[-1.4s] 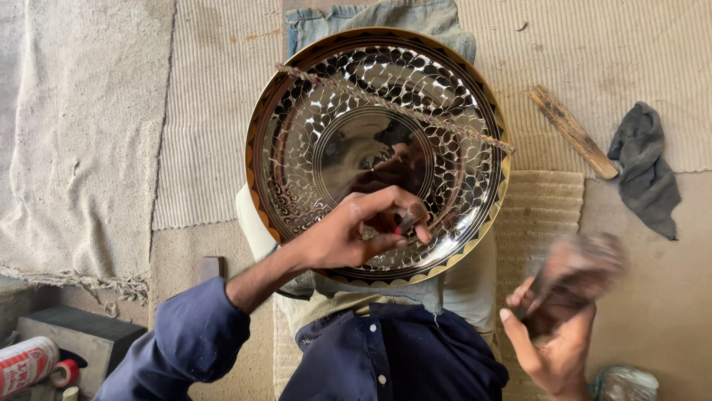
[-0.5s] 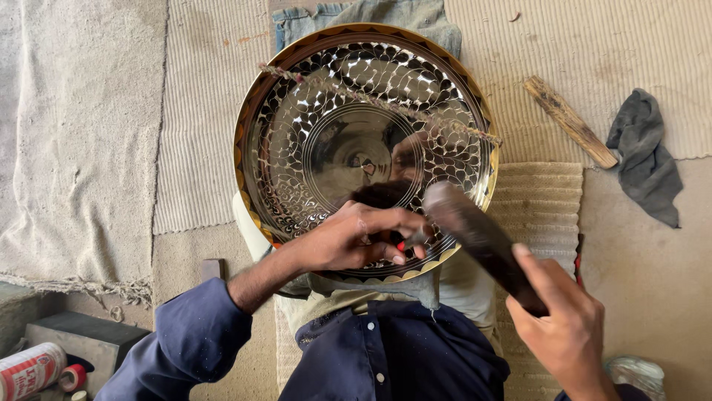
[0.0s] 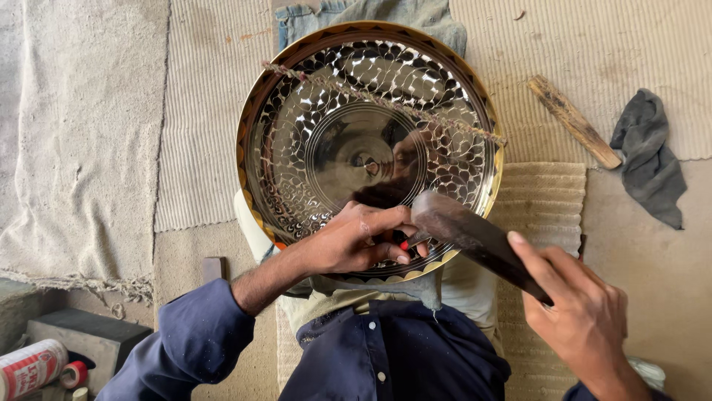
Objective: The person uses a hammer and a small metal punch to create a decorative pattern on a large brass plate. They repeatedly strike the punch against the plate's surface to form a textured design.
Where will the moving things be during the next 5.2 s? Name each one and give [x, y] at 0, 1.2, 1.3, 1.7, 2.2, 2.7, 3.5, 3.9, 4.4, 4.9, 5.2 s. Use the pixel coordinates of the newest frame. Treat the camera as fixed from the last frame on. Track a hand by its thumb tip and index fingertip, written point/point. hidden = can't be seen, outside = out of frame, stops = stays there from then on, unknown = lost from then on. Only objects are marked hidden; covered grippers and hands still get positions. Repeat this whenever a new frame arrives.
dark wooden mallet stick: [501, 254] [504, 249] [528, 242] [516, 243] [561, 225] [565, 208] [505, 225] [506, 226] [516, 217] [526, 240] [533, 221]
small metal punch with red band: [413, 239] [415, 238] [416, 238] [415, 240] [411, 232] [408, 224] [404, 229] [405, 229] [407, 229] [390, 212] [401, 221]
left hand: [411, 263]/[427, 233] [409, 261]/[429, 224] [411, 260]/[430, 220] [408, 261]/[429, 223] [405, 250]/[417, 217] [406, 246]/[410, 210] [407, 243]/[412, 212] [408, 245]/[413, 212] [407, 247]/[412, 210] [396, 231]/[397, 196] [405, 238]/[408, 209]
right hand: [519, 280]/[544, 232] [517, 274]/[542, 215] [518, 275]/[539, 216] [522, 277]/[531, 218] [541, 254]/[623, 204] [520, 250]/[558, 202] [524, 245]/[502, 183] [531, 243]/[505, 187] [528, 247]/[524, 189] [490, 264]/[520, 228] [499, 257]/[537, 223]

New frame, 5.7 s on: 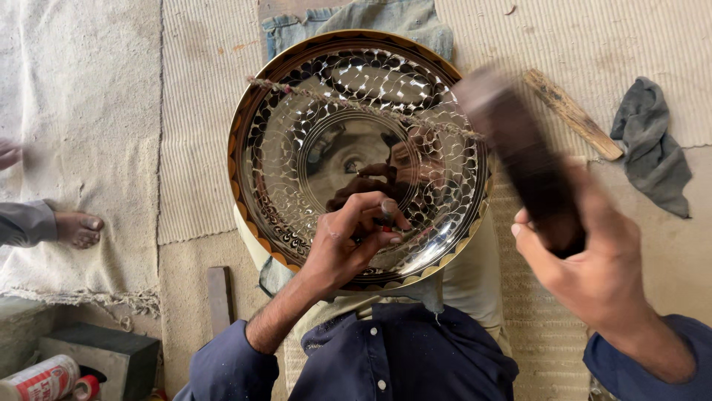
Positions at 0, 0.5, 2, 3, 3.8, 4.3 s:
dark wooden mallet stick: [534, 178] [507, 188] [499, 216] [504, 190] [496, 194] [502, 205]
right hand: [518, 222]/[550, 151] [514, 223]/[520, 150] [533, 233]/[485, 182] [532, 205]/[507, 139] [513, 216]/[494, 155] [528, 217]/[489, 178]

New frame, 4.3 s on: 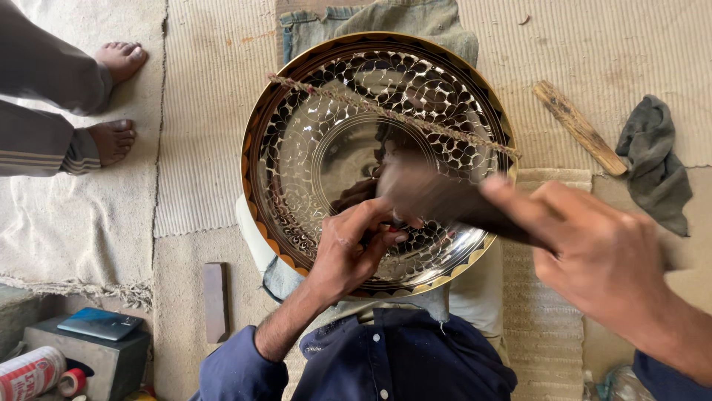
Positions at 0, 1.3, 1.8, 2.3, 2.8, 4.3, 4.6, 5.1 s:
dark wooden mallet stick: [512, 215] [547, 251] [485, 226] [504, 209] [461, 197] [501, 203] [462, 202] [458, 188]
small metal punch with red band: [393, 223] [334, 248] [341, 247] [342, 246] [341, 243] [344, 249] [338, 246] [323, 236]
left hand: [401, 231]/[401, 206] [358, 259]/[327, 232] [362, 257]/[328, 229] [363, 255]/[323, 227] [362, 256]/[329, 227] [361, 259]/[328, 229] [358, 256]/[326, 228] [348, 245]/[315, 220]
right hand: [535, 227]/[502, 187] [487, 265]/[507, 253] [490, 255]/[491, 189] [497, 215]/[414, 181] [490, 204]/[405, 171] [483, 202]/[399, 176] [472, 210]/[407, 164] [495, 235]/[444, 151]

